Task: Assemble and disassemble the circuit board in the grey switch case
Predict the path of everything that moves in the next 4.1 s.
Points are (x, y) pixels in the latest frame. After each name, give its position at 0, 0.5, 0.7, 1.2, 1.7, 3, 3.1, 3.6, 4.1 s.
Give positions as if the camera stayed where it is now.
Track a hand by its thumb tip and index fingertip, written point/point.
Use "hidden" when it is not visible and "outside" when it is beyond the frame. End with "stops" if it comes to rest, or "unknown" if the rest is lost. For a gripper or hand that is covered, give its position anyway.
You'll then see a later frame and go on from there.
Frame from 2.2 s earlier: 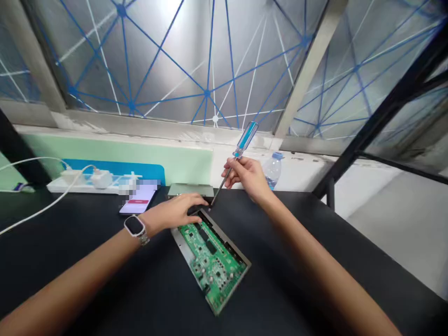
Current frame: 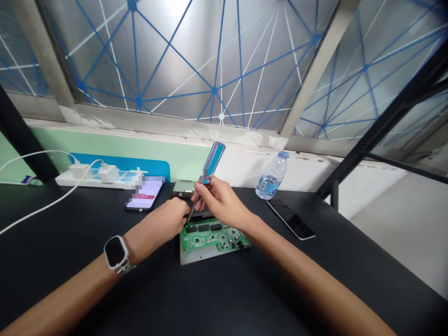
blue-handled screwdriver: (204, 180) (198, 179) (194, 180) (196, 183) (193, 180) (192, 178) (193, 178) (198, 180) (198, 171)
left hand: (184, 216)/(186, 223) (182, 218)/(181, 225) (185, 219)/(181, 225) (181, 219)/(180, 227) (183, 218)/(179, 227) (192, 214)/(195, 211) (193, 229)/(188, 208) (183, 227)/(195, 206) (203, 197)/(204, 199)
right hand: (194, 185)/(194, 196) (188, 186)/(190, 195) (186, 189)/(188, 197) (187, 192)/(189, 200) (182, 195)/(189, 198) (185, 194)/(182, 199) (184, 194)/(183, 199) (190, 190)/(199, 195) (189, 179)/(200, 185)

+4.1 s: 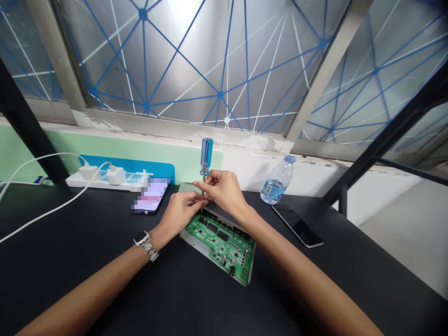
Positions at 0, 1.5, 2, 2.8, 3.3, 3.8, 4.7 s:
blue-handled screwdriver: (204, 175) (209, 175) (209, 174) (213, 174) stops
grey switch case with green circuit board: (220, 245) (220, 245) (220, 245) (221, 246) (206, 256) stops
left hand: (209, 201)/(210, 202) (208, 202)/(214, 203) (208, 200)/(209, 202) (195, 214)/(201, 217) (213, 206)/(215, 202) (217, 202)/(221, 207) (214, 204)/(218, 205)
right hand: (196, 182)/(207, 188) (202, 189)/(204, 190) (200, 184)/(210, 188) (200, 188)/(208, 190) (201, 188)/(210, 192) (211, 189)/(207, 188) (207, 190)/(213, 189)

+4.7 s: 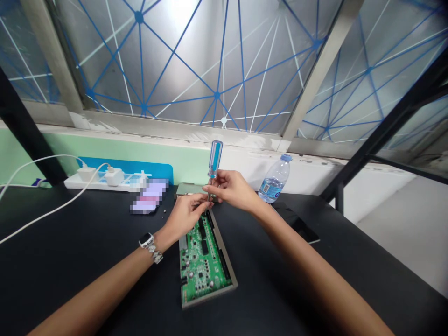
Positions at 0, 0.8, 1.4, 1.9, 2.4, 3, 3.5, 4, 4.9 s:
right hand: (204, 190)/(211, 188) (202, 190)/(216, 192) (205, 192)/(212, 193) (204, 190)/(206, 191) (204, 192)/(206, 190) (203, 188)/(214, 191) (207, 191)/(207, 193) (212, 180)/(209, 176) (204, 176)/(217, 177)

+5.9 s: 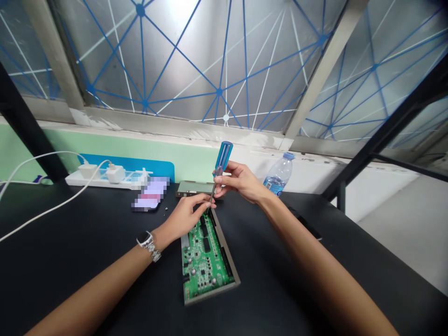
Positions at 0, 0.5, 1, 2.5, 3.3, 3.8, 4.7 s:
blue-handled screwdriver: (218, 174) (218, 175) (218, 175) (227, 171) (230, 169) (232, 168) (218, 167)
left hand: (211, 202)/(217, 203) (203, 209)/(206, 209) (199, 207)/(203, 210) (192, 204)/(190, 208) (195, 209)/(193, 210) (195, 210)/(193, 211) (191, 209)/(190, 212)
right hand: (215, 181)/(214, 174) (213, 180)/(218, 171) (211, 178)/(217, 172) (219, 165)/(229, 166) (222, 163)/(231, 164) (223, 162)/(233, 163) (210, 164)/(218, 162)

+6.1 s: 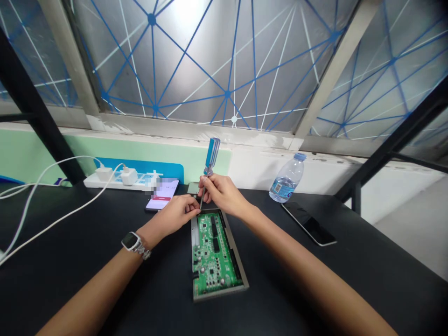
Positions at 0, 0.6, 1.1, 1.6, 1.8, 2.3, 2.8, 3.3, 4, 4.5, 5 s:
left hand: (201, 211)/(199, 213) (206, 203)/(200, 201) (207, 205)/(204, 204) (204, 204)/(207, 204) (207, 205)/(210, 205) (207, 201)/(205, 201) (206, 201)/(212, 203) (206, 201)/(199, 202) (205, 202)/(208, 203) (205, 202)/(206, 202) (204, 201)/(210, 204)
right hand: (201, 178)/(200, 191) (198, 180)/(198, 196) (195, 186)/(197, 199) (199, 186)/(194, 181) (199, 186)/(199, 188) (196, 187)/(204, 191) (199, 185)/(195, 184) (197, 187)/(204, 190) (201, 187)/(195, 185) (197, 186)/(204, 191) (199, 188)/(196, 190)

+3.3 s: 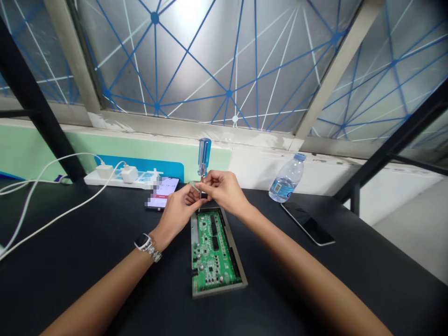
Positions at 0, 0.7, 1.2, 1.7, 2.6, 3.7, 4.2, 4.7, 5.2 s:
left hand: (206, 199)/(199, 200) (205, 200)/(208, 201) (205, 200)/(206, 201) (204, 200)/(210, 202) (206, 201)/(210, 203) (204, 198)/(206, 199) stops
right hand: (198, 185)/(204, 189) (202, 185)/(196, 183) (198, 184)/(204, 190) (199, 186)/(196, 188) (199, 178)/(196, 172) (201, 175)/(203, 173) (200, 173)/(211, 176) (202, 177)/(205, 174) (196, 174)/(206, 174)

